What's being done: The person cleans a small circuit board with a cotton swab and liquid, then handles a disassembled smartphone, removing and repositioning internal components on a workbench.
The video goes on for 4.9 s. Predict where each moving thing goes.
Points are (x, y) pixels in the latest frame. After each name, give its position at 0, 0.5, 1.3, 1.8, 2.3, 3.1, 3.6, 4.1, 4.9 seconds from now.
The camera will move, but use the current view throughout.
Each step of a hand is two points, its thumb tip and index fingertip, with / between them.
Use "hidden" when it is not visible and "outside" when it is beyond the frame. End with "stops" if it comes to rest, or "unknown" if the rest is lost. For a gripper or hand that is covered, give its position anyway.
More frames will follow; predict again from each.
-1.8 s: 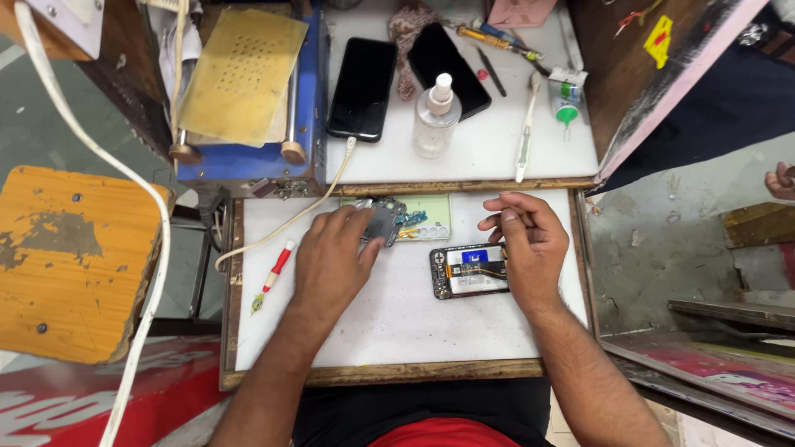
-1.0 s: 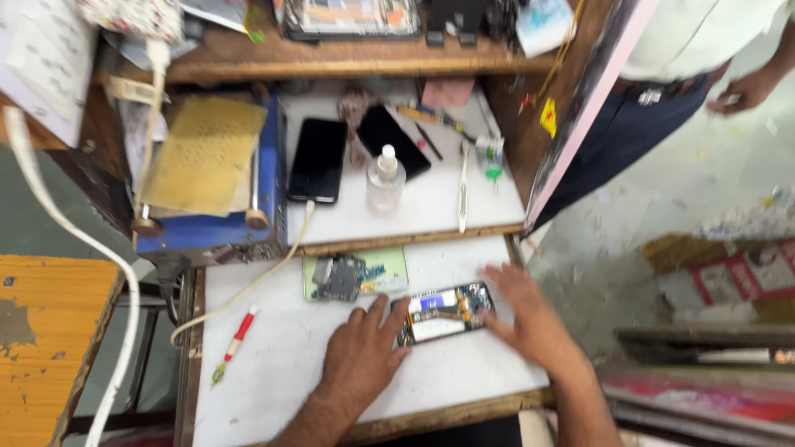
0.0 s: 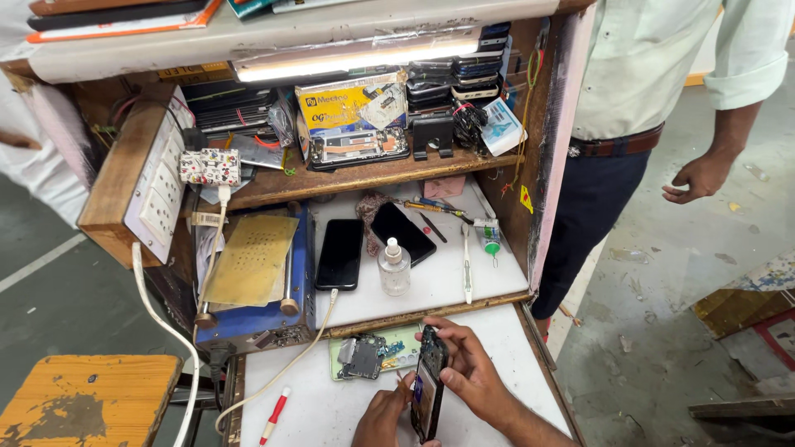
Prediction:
disassembled black smartphone body: (429, 385) (429, 379) (442, 362) (441, 361) (447, 356) (447, 355) (447, 374) (439, 380) (470, 394)
blue phone motherboard: (434, 351) hidden hidden hidden hidden hidden hidden hidden (477, 374)
left hand: (438, 437)/(409, 369) (405, 432)/(388, 381) (287, 417)/(274, 397) (260, 366)/(249, 353) (268, 348)/(256, 340) (259, 351)/(249, 349) (290, 404)/(276, 392) (370, 412)/(362, 389) (482, 444)/(444, 385)
right hand: (442, 370)/(437, 333) (442, 371)/(455, 342) (423, 385)/(440, 365) (431, 377)/(448, 356) (434, 372)/(452, 347) (467, 341)/(474, 330) (470, 345)/(476, 335) (473, 362)/(467, 344) (487, 334)/(464, 339)

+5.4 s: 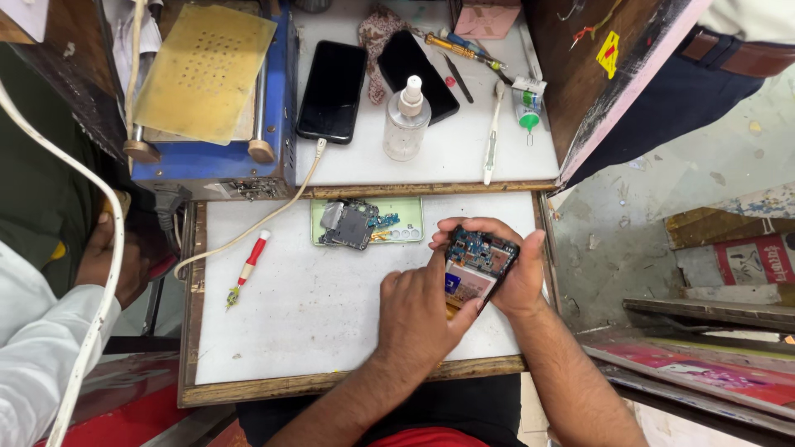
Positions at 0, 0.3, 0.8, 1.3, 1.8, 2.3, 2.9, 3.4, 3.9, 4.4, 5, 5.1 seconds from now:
disassembled black smartphone body: (475, 273) (475, 265) (452, 274) (458, 275) (463, 277) (457, 258) (457, 260) (446, 271) (455, 265) (422, 276) stops
blue phone motherboard: (482, 252) (483, 244) (456, 249) (465, 255) (471, 257) (459, 245) (459, 246) (446, 276) (457, 266) (423, 286) (448, 283) (449, 281)
left hand: (479, 309)/(438, 251) (442, 275)/(436, 251) (432, 270)/(428, 252) (458, 261)/(461, 243) (462, 263)/(464, 247) (469, 266)/(474, 241) (476, 272)/(475, 251) (413, 259)/(407, 231) (438, 330)/(436, 269) (378, 328)/(405, 266) (392, 328)/(402, 270) (397, 330)/(404, 273)
right hand: (548, 232)/(466, 229) (542, 220)/(474, 207) (485, 218)/(459, 203) (509, 218)/(448, 198) (506, 220)/(447, 198) (509, 220)/(454, 193) (513, 224)/(459, 190) (481, 224)/(452, 196) (489, 227)/(476, 206) (444, 311)/(451, 274) (467, 295)/(475, 253) (470, 287)/(474, 244)

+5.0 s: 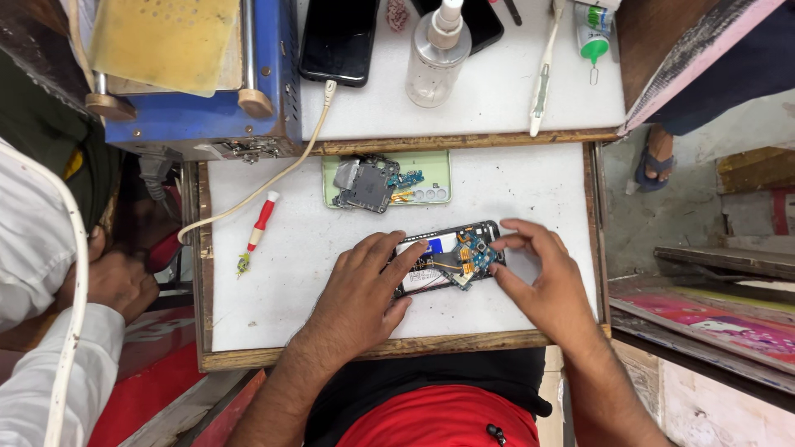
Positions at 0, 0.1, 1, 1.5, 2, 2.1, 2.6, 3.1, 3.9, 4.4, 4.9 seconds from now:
disassembled black smartphone body: (445, 257) (444, 257) (446, 258) (451, 253) (471, 260) (471, 260) (471, 260) (471, 260) (487, 236) (517, 204) (517, 204)
blue phone motherboard: (472, 255) (473, 253) (473, 250) (514, 231) (496, 207) (485, 187) (461, 182) (507, 161) (519, 164) (468, 199) (442, 189)
left hand: (407, 304)/(419, 242) (412, 307)/(421, 246) (429, 301)/(435, 247) (433, 292)/(440, 242) (465, 247)/(463, 239) (453, 224)/(452, 221) (429, 204)/(427, 205) (402, 171)/(399, 166) (454, 269)/(469, 227) (441, 215)/(436, 177) (408, 203)/(402, 181)
right hand: (493, 269)/(506, 222) (497, 260)/(505, 212) (488, 245)/(493, 196) (534, 224)/(545, 183) (521, 206)/(537, 174) (505, 201)/(527, 154) (463, 196)/(484, 150) (507, 169)/(533, 128) (524, 171)/(549, 133) (474, 207)/(486, 149) (456, 201)/(449, 160)

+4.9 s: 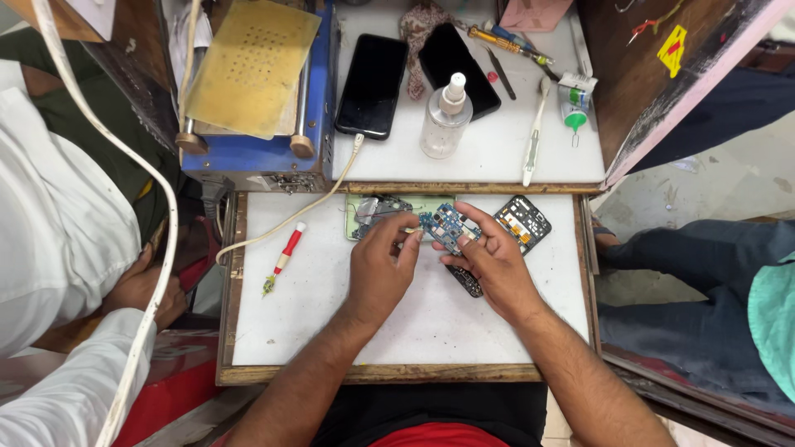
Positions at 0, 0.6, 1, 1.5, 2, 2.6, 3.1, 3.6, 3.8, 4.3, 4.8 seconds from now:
blue phone motherboard: (450, 227) (449, 232) (451, 228) (454, 229) (447, 233) (445, 233) (443, 238) (442, 236) (446, 241) (453, 248) (440, 252)
left hand: (420, 237)/(416, 218) (427, 242)/(430, 234) (423, 233)/(422, 227) (430, 234)/(431, 222) (429, 238)/(433, 228) (412, 221)/(411, 207) (427, 233)/(430, 222) (412, 222)/(413, 213) (428, 231)/(431, 218) (435, 246)/(436, 232) (417, 220)/(418, 209)
right hand: (461, 238)/(457, 204) (459, 245)/(461, 203) (461, 239)/(467, 198) (463, 241)/(469, 198) (455, 250)/(458, 205) (460, 246)/(464, 202) (451, 254)/(456, 206) (457, 250)/(463, 203) (455, 252)/(462, 204) stops

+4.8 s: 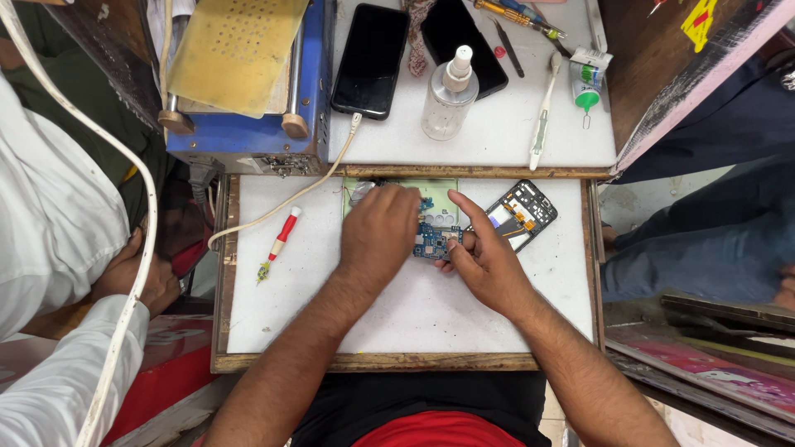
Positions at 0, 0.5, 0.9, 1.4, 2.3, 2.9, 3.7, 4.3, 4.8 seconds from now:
disassembled black smartphone body: (512, 221) (512, 221) (512, 221) (496, 240) (522, 219) (525, 212) stops
blue phone motherboard: (437, 241) (439, 242) (432, 251) (419, 232) (421, 237) (425, 241) (425, 239) (423, 255) (428, 255)
left hand: (414, 209)/(415, 197) (419, 260)/(415, 215) (418, 279)/(418, 228) (417, 267)/(396, 214) (418, 269)/(398, 217) (417, 272)/(401, 215) (422, 270)/(399, 214) (426, 284)/(407, 224) (437, 278)/(428, 226)
right hand: (450, 244)/(455, 195) (453, 244)/(456, 194) (446, 256)/(442, 205) (496, 254)/(489, 199) (492, 250)/(492, 205) (453, 240)/(437, 219) (445, 264)/(446, 213) (433, 282)/(434, 233) (456, 244)/(414, 254)

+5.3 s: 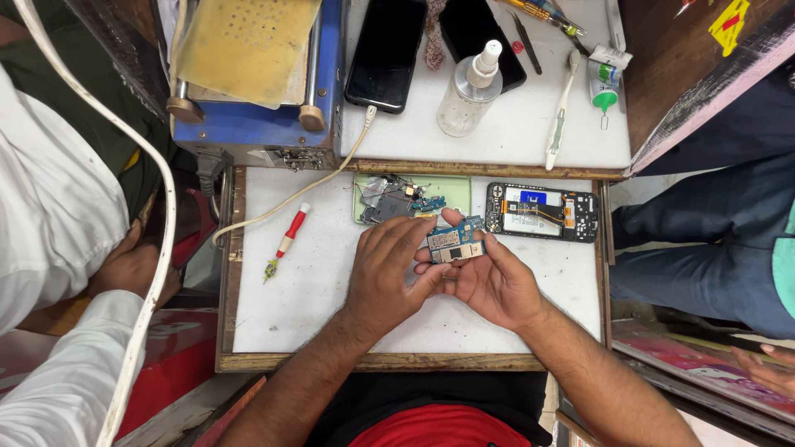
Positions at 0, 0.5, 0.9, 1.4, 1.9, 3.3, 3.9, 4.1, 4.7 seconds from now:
blue phone motherboard: (455, 241) (456, 245) (457, 246) (457, 246) (462, 249) (456, 259) stops
white toothbrush: (562, 110) (562, 110) (562, 110) (562, 110) (562, 110) (562, 110) (546, 37) (438, 17) (458, 44)
left hand: (442, 271)/(430, 219) (443, 275)/(434, 224) (447, 280)/(434, 227) (449, 280)/(432, 225) (453, 287)/(435, 226) (544, 152)/(544, 125) (504, 111)/(536, 52) (426, 76)/outside (447, 101)/(450, 34)
right hand: (490, 230)/(443, 214) (492, 240)/(444, 227) (492, 238)/(445, 228) (491, 237)/(444, 226) (499, 245)/(445, 231) (518, 220)/(509, 213) (532, 211)/(521, 206) (511, 221)/(501, 215) (472, 125)/(539, 29)

